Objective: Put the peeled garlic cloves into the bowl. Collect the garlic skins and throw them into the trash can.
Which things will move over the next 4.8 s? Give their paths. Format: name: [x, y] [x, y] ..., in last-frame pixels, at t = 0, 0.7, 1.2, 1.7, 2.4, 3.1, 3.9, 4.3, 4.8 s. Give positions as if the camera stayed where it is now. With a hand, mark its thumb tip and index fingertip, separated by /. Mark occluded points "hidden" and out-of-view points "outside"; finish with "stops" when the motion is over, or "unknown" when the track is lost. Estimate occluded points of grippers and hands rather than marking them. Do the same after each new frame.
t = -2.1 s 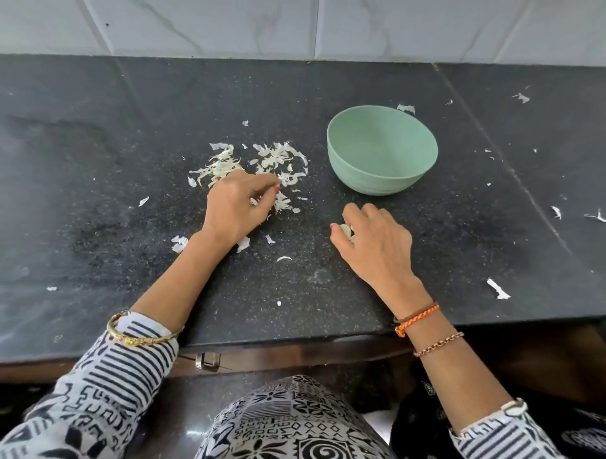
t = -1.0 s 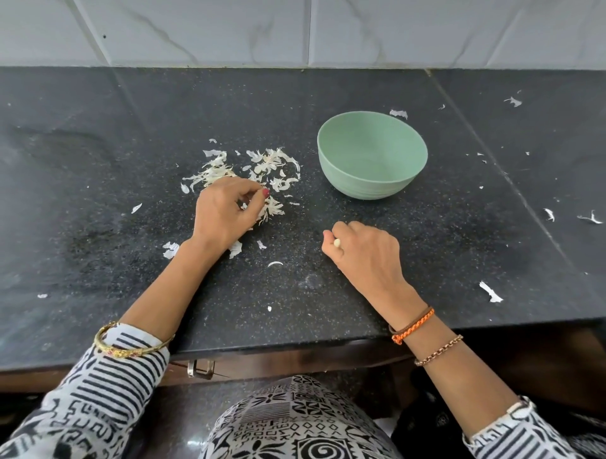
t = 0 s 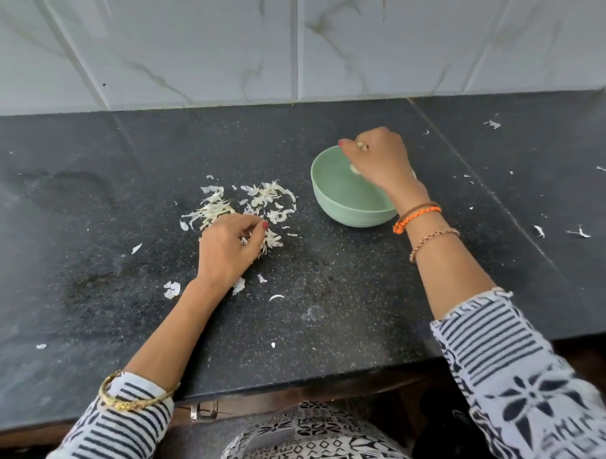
peeled garlic cloves: [361, 151] [364, 199] stops
pile of white garlic skins: [247, 209] [247, 209] [247, 209] [250, 217] [245, 225] [240, 248] [257, 216] [268, 228] [262, 228]
left hand: [260, 221]/[263, 225] [261, 216]/[265, 220] [248, 213]/[254, 206] [224, 203]/[227, 189] [190, 191]/[167, 186] [173, 175]/[219, 182] [150, 208]/[166, 228] [203, 181]/[230, 177] [153, 165]/[166, 171]
right hand: [342, 138]/[362, 162] [344, 156]/[341, 175] [349, 163]/[325, 159] [270, 221]/[267, 195] [262, 206]/[303, 175] [223, 292]/[233, 204] [240, 204]/[258, 223] [272, 192]/[259, 190] [273, 188]/[258, 180]

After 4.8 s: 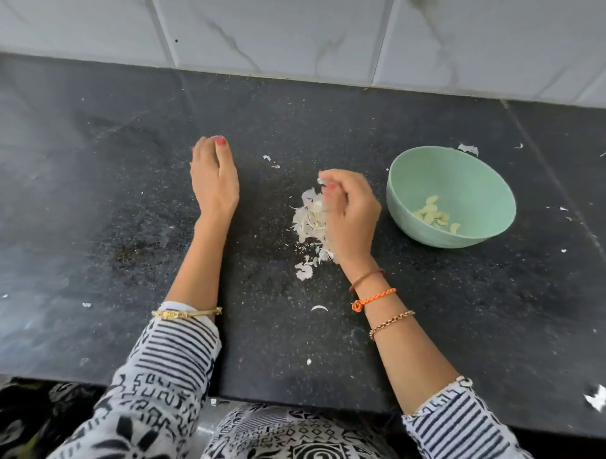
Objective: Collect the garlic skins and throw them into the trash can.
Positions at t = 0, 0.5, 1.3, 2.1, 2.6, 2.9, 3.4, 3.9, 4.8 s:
pile of white garlic skins: [312, 224] [317, 230] [325, 233] [325, 233] [321, 232] [322, 230] [326, 241] [312, 212] [299, 173]
mint green bowl: [450, 197] [450, 197] [514, 216] [527, 209] stops
left hand: [215, 139]/[225, 145] [287, 140]/[304, 155] [337, 138]/[352, 144] [335, 137]/[350, 148] [313, 161]/[330, 152] [301, 170]/[313, 168] [239, 160]/[265, 157] [263, 153]/[273, 155] [269, 111]/[283, 111]
right hand: [336, 186]/[321, 174] [313, 192]/[316, 186] [409, 168]/[455, 168] [388, 141]/[388, 156] [328, 191]/[312, 187] [344, 197]/[335, 196] [259, 359]/[327, 253] [276, 224]/[338, 169] [282, 181]/[291, 148]

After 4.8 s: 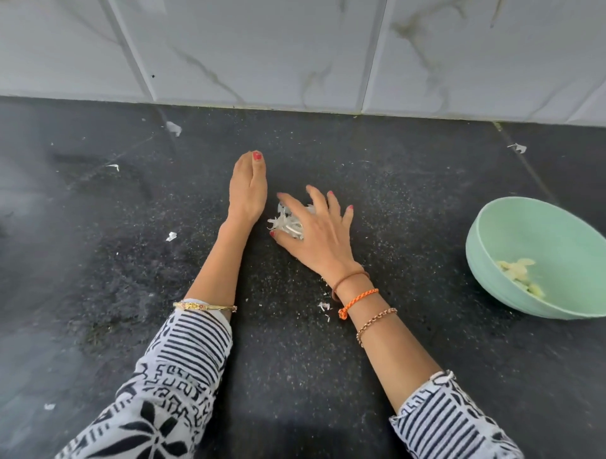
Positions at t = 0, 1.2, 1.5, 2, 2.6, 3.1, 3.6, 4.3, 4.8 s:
pile of white garlic skins: [292, 221] [354, 203] [371, 200] [385, 202] [389, 208] [399, 215] [398, 218] [414, 221] [417, 222]
small bunch of garlic skin scraps: hidden [316, 243] [320, 241] [337, 241] [344, 243] [349, 260] [354, 274] [364, 269] [364, 270]
left hand: [255, 154]/[271, 152] [283, 200]/[291, 217] [275, 184]/[278, 210] [324, 185]/[335, 203] [335, 205]/[357, 207] [343, 209]/[372, 230] [327, 251]/[329, 245] [359, 244]/[345, 223] [398, 280]/[367, 249]
right hand: [273, 228]/[281, 191] [344, 188]/[350, 218] [362, 185]/[366, 211] [383, 184]/[384, 202] [391, 188]/[392, 205] [399, 197]/[404, 214] [400, 197]/[403, 213] [412, 200]/[417, 217] [416, 201]/[423, 217]

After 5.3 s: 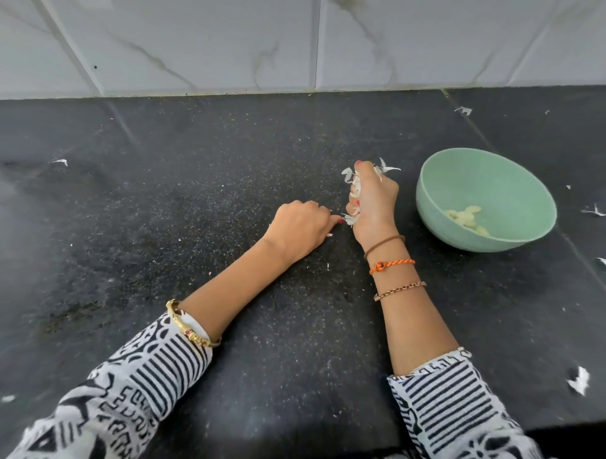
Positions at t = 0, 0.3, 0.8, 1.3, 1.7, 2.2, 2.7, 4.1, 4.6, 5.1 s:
pile of white garlic skins: [358, 186] [374, 186] [367, 193] [368, 198] [364, 198] [397, 236] [414, 258] outside outside outside
small bunch of garlic skin scraps: [324, 223] [324, 217] hidden hidden hidden hidden hidden hidden hidden outside
left hand: [340, 211]/[315, 213] [323, 208]/[303, 231] [332, 180]/[311, 195] [347, 205]/[320, 203] [336, 216]/[329, 218] [348, 201]/[334, 224] [369, 221]/[342, 218] outside unknown
right hand: [352, 170]/[355, 179] [363, 165]/[373, 176] [356, 176]/[366, 186] [359, 176]/[368, 189] [354, 178]/[364, 191] [385, 205]/[397, 220] [403, 224]/[414, 241] [350, 390]/outside outside outside

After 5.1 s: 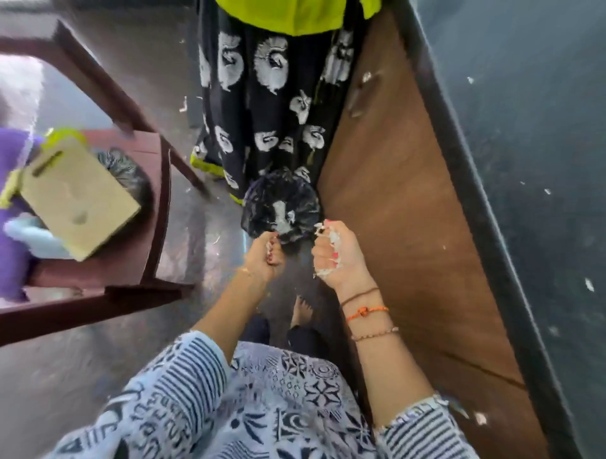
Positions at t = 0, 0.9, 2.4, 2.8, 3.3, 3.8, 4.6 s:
pile of white garlic skins: [332, 245] [285, 203] [289, 211] [289, 211] [289, 211] [289, 211] hidden
small bunch of garlic skin scraps: [269, 250] [267, 208] hidden hidden hidden hidden hidden
left hand: [276, 234]/[267, 244] [262, 207]/[263, 211] [272, 214]/[269, 215] [269, 212]/[270, 209] [278, 225]/[261, 191] [263, 213]/[271, 215] [549, 302]/[577, 325]
right hand: [321, 222]/[336, 240] [274, 191]/[282, 200] [291, 201]/[296, 209] [298, 190]/[296, 207] [283, 198]/[291, 195] [295, 210]/[288, 208] outside

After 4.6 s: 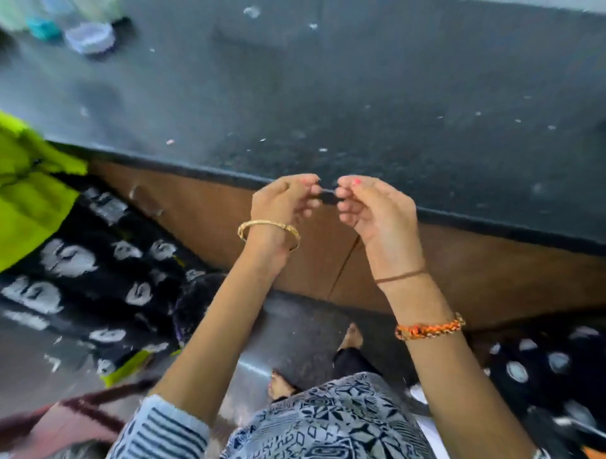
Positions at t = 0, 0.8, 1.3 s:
left hand: [307, 182]/[316, 179] [574, 97]/[572, 82] outside
right hand: [346, 182]/[337, 181] outside outside

